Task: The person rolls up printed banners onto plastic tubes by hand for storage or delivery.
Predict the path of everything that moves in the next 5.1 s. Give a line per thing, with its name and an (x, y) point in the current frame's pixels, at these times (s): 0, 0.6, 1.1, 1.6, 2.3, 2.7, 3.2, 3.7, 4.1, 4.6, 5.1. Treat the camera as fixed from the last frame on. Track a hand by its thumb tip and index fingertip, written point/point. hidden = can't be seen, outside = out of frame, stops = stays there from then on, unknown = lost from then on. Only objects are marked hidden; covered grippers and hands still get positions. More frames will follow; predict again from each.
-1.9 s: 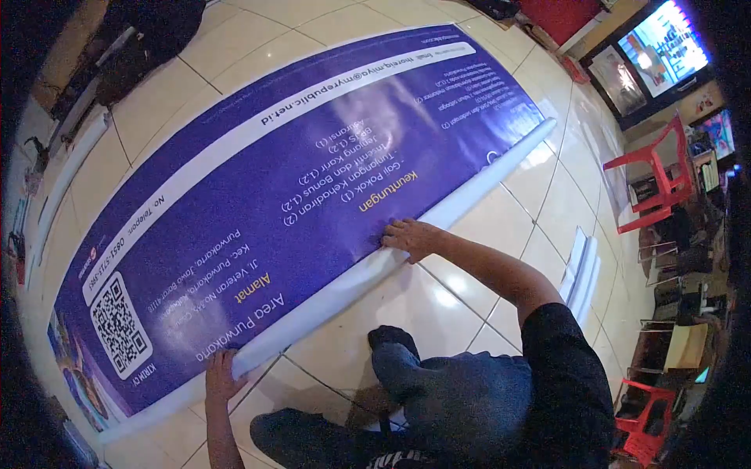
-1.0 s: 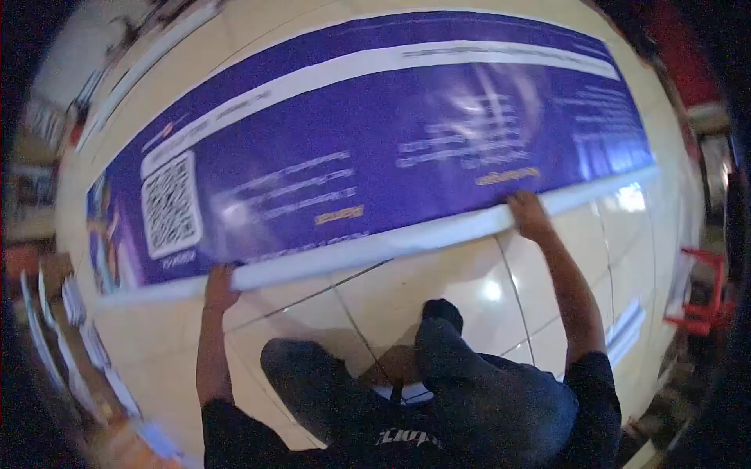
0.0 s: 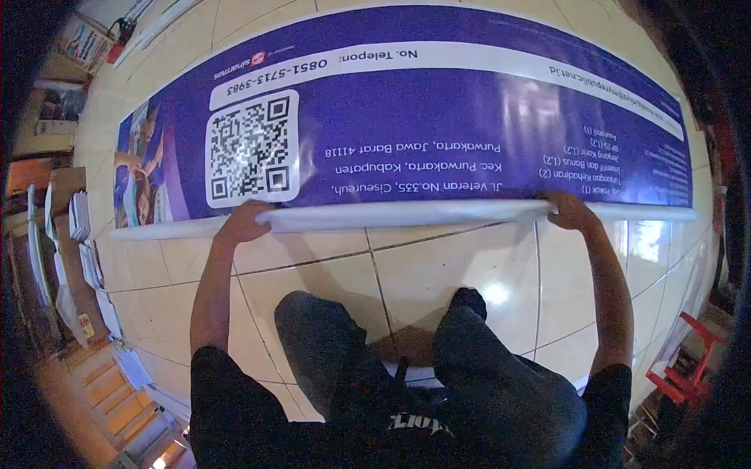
large purple printed banner: (401, 135) (387, 127) (430, 122) (418, 104) (419, 66) (409, 55) (357, 40) (362, 46) (387, 71) (396, 53) (378, 26)
left hand: (270, 238)/(276, 207) (265, 226)/(269, 197) (248, 216)/(248, 195) (287, 188)/(293, 158) (285, 124)/(295, 97) (282, 103)/(296, 79) (291, 82)/(299, 56) (251, 109)/(254, 85) (204, 139)/(209, 117) (212, 116)/(224, 98) (262, 71)/(267, 45)
right hand: (548, 227)/(541, 198) (562, 209)/(558, 181) (593, 209)/(592, 185) (541, 189)/(528, 155) (534, 139)/(519, 107) (534, 113)/(518, 82) (517, 85)/(499, 54) (509, 81)/(495, 61) (438, 102)/(422, 75) (432, 69)/(416, 58) (405, 43)/(390, 26)

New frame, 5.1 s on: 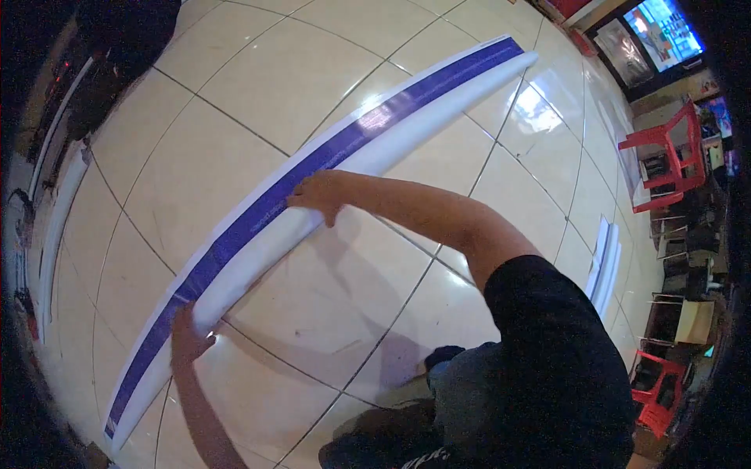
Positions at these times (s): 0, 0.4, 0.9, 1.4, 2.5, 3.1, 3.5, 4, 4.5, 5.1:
large purple printed banner: (282, 211) (270, 310) (294, 310) (321, 262) (265, 343) (352, 334) (397, 292) (341, 323) (274, 343) (277, 302)
left hand: (212, 332)/(189, 302) (312, 313)/(303, 293) (250, 391)/(233, 364) (287, 337)/(265, 310) (312, 357)/(271, 346) (313, 395)/(292, 371) (307, 378)/(295, 352) (304, 375)/(285, 346) (252, 392)/(234, 369) (215, 386)/(191, 363)
right hand: (330, 219)/(296, 205) (443, 193)/(414, 176) (441, 220)/(415, 200) (439, 203)/(413, 174) (498, 201)/(485, 180) (414, 329)/(386, 322) (471, 267)/(451, 261) (465, 257)/(447, 239) (514, 198)/(503, 181) (431, 210)/(404, 188)

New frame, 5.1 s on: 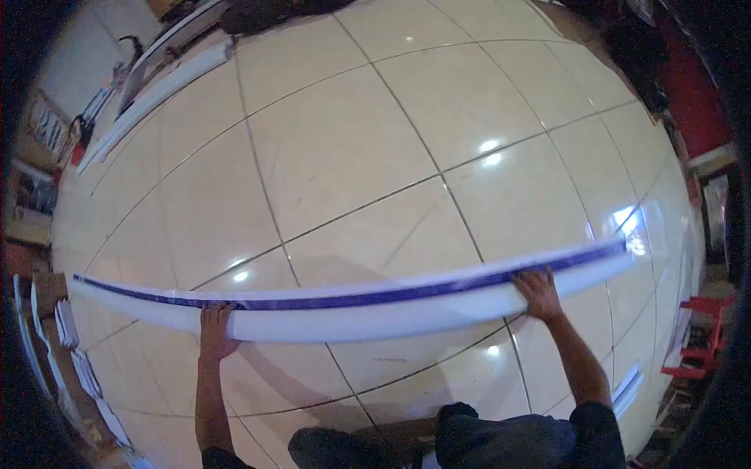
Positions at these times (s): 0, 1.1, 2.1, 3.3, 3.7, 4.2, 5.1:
large purple printed banner: (358, 311) (416, 45) (363, 19) (372, 5) outside outside outside
left hand: (240, 338)/(233, 307) (382, 74)/(383, 52) (263, 102)/(263, 80) (258, 74)/(261, 56) (362, 19)/(367, 3) (342, 33)/(343, 19) outside
right hand: (522, 305)/(514, 276) (470, 157)/(483, 148) (397, 67)/(408, 57) (395, 70)/(407, 66) stops

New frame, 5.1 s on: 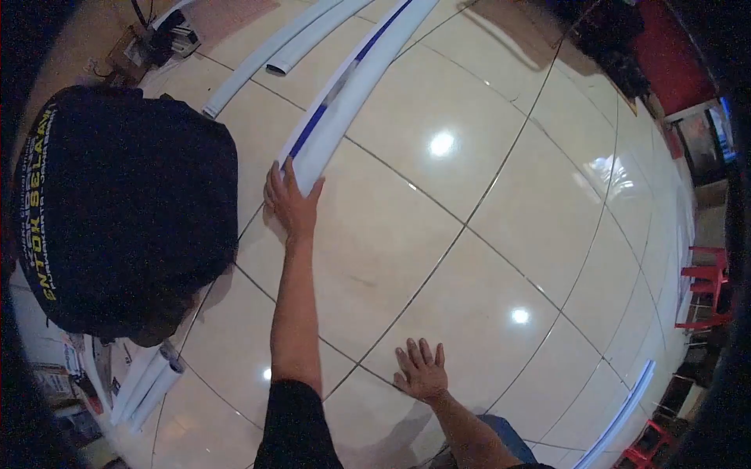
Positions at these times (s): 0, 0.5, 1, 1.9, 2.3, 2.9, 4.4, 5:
large purple printed banner: (352, 76) (351, 23) (330, 11) hidden hidden hidden hidden hidden
smaller white banner with photo print: hidden hidden hidden hidden hidden hidden (278, 463) outside
left hand: (320, 188)/(290, 166) (274, 316)/(245, 309) (275, 313)/(247, 309) (271, 309)/(244, 304) (259, 388)/(240, 375) outside outside outside
right hand: (397, 374)/(399, 349) (396, 373)/(400, 349) (309, 78)/(337, 69) (365, 379)/(358, 364) (341, 396)/(339, 372) (337, 382)/(326, 369) outside outside

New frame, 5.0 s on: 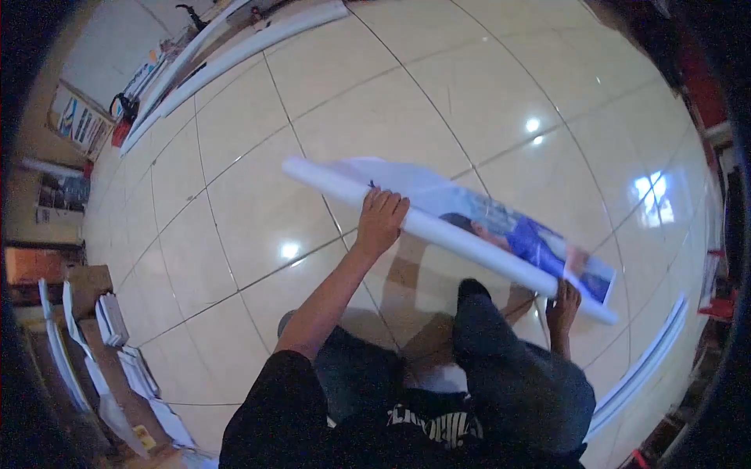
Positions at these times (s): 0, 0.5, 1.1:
smaller white banner with photo print: (464, 232) (458, 241) (424, 155)
left hand: (399, 219)/(407, 203) (393, 228)/(393, 202) (453, 257)/(449, 244)
right hand: (547, 299)/(559, 279) (532, 278)/(543, 256) (449, 170)/(445, 145)

